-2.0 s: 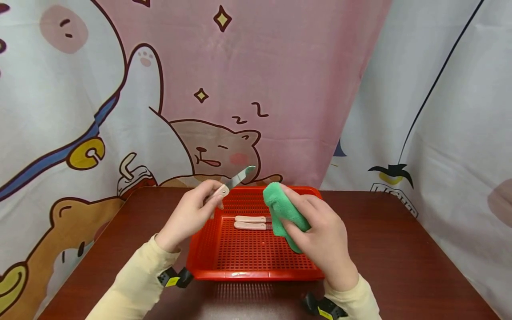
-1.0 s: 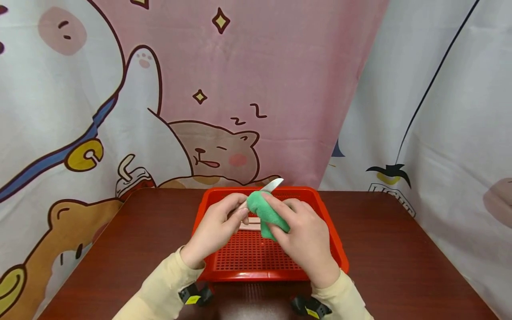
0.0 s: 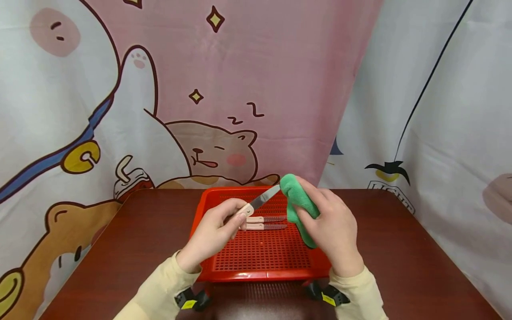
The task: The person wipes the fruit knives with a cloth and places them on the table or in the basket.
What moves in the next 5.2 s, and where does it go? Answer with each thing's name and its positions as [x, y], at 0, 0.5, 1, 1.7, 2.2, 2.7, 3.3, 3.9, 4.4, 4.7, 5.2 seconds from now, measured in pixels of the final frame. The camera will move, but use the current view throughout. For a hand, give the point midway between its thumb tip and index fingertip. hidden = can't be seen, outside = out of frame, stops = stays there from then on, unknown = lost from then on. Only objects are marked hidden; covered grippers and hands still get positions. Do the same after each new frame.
fruit knife with pale handle: [254, 204] [248, 203] [251, 197] [265, 192] [257, 204] [257, 208] [256, 209] [252, 203] [264, 192] [266, 192] [254, 206]
green cloth: [299, 204] [302, 206] [272, 217] [267, 218] [283, 211] [295, 208] [306, 206] [293, 209] [268, 218] [268, 218] [276, 214]
right hand: [303, 193] [306, 196] [278, 209] [273, 211] [289, 202] [299, 197] [310, 196] [298, 200] [275, 212] [274, 212] [283, 206]

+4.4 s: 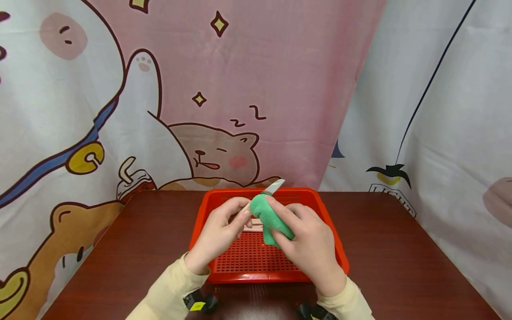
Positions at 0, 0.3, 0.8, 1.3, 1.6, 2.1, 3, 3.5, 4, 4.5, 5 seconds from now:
fruit knife with pale handle: [266, 193] [268, 193] [256, 207] [257, 210] [257, 210] [255, 209] [256, 202] [259, 204] [258, 211] [263, 209] [265, 210]
green cloth: [270, 220] [270, 219] [278, 215] [295, 210] [305, 209] [310, 209] [310, 209] [290, 217] [278, 221] [285, 217] [305, 211]
right hand: [277, 214] [276, 214] [285, 207] [299, 200] [308, 200] [314, 199] [313, 200] [294, 208] [283, 214] [291, 209] [309, 201]

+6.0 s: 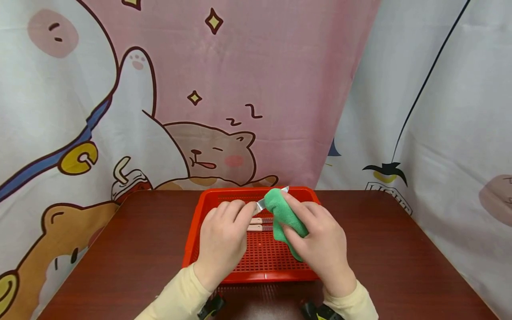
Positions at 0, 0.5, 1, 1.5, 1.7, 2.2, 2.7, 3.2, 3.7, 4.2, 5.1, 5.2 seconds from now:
fruit knife with pale handle: [261, 205] [277, 196] [262, 208] [262, 208] [262, 208] [261, 207] [281, 194] [282, 194] [263, 207] [269, 205] [272, 223] [271, 229]
green cloth: [285, 216] [276, 221] [286, 216] [300, 211] [305, 209] [308, 208] [279, 221] [279, 220] [300, 210] [332, 202] [345, 200] [345, 200]
left hand: [256, 210] [255, 213] [256, 213] [260, 213] [259, 213] [258, 212] [258, 210] [258, 211] [263, 210] [268, 209] [274, 227] [275, 231]
right hand: [290, 209] [279, 214] [289, 207] [304, 201] [309, 199] [312, 200] [286, 213] [284, 212] [305, 201] [338, 189] [354, 187] [355, 187]

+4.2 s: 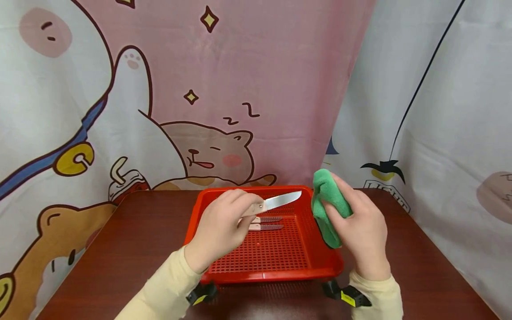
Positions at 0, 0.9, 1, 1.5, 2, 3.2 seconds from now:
fruit knife with pale handle: [266, 204] [270, 223] [269, 228] [268, 234] [263, 239] [257, 239]
green cloth: [330, 201] [342, 199] [343, 199] [344, 199] [343, 199] [358, 219]
left hand: [265, 209] [272, 226] [273, 230] [268, 235] [266, 235] [210, 201]
right hand: [335, 188] [352, 186] [352, 186] [353, 185] [352, 186] [359, 209]

